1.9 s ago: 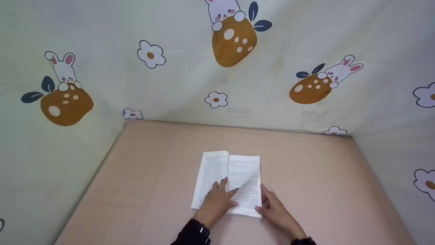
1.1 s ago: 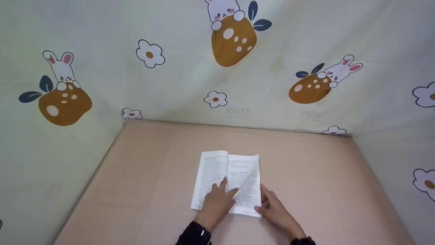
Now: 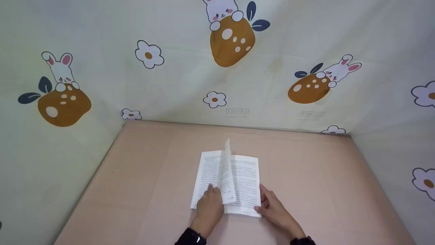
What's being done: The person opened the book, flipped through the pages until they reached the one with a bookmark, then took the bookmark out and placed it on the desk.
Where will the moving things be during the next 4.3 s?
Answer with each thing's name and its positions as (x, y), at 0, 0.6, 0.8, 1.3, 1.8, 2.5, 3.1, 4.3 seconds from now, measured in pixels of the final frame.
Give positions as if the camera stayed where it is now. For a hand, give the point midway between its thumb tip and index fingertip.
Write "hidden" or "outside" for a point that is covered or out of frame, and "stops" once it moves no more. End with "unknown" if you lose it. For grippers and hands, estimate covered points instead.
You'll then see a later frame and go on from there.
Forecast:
left hand: (214, 197) (201, 202) (198, 200) (199, 188) (215, 194) (223, 191) (235, 202) (238, 201)

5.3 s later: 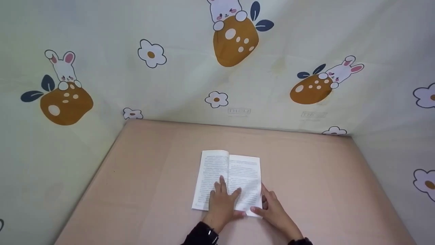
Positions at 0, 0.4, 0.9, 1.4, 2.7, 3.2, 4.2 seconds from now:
left hand: (240, 204) (239, 203) (236, 199) (219, 199) (199, 193) (211, 191) (230, 199)

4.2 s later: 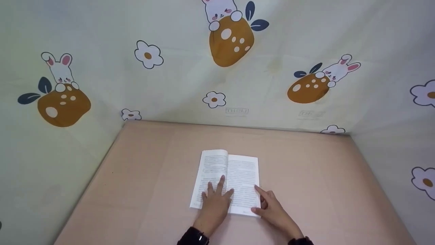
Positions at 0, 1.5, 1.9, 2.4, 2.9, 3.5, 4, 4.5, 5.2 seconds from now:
left hand: (228, 199) (239, 203) (239, 205) (239, 205) (233, 198) (216, 193) (203, 200) (197, 197) (203, 188)

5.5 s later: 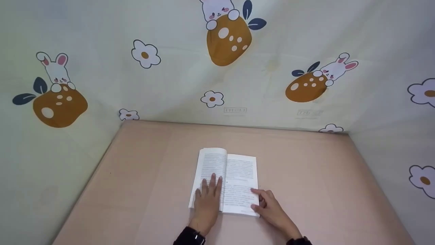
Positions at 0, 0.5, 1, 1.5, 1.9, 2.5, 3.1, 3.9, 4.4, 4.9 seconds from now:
left hand: (213, 192) (216, 195) (225, 198) (233, 201) (235, 202) (235, 202) (235, 202) (235, 204) (225, 196) (211, 193)

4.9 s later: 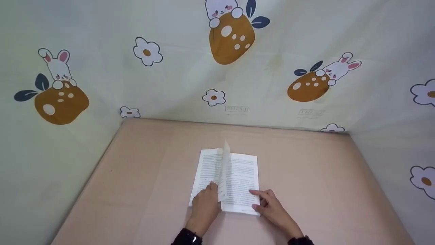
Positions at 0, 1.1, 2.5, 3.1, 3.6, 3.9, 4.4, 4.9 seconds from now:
left hand: (212, 192) (199, 191) (232, 200) (234, 201) (234, 201) (235, 203) (235, 203) (230, 197)

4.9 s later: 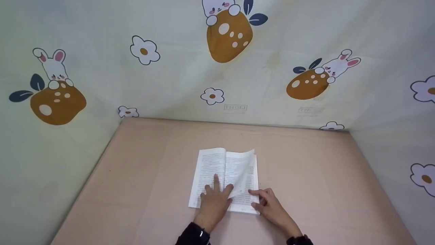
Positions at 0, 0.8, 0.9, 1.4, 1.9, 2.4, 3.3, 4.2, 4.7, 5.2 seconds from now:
left hand: (229, 196) (208, 199) (207, 199) (201, 202) (201, 190) (215, 191) (231, 196) (233, 199) stops

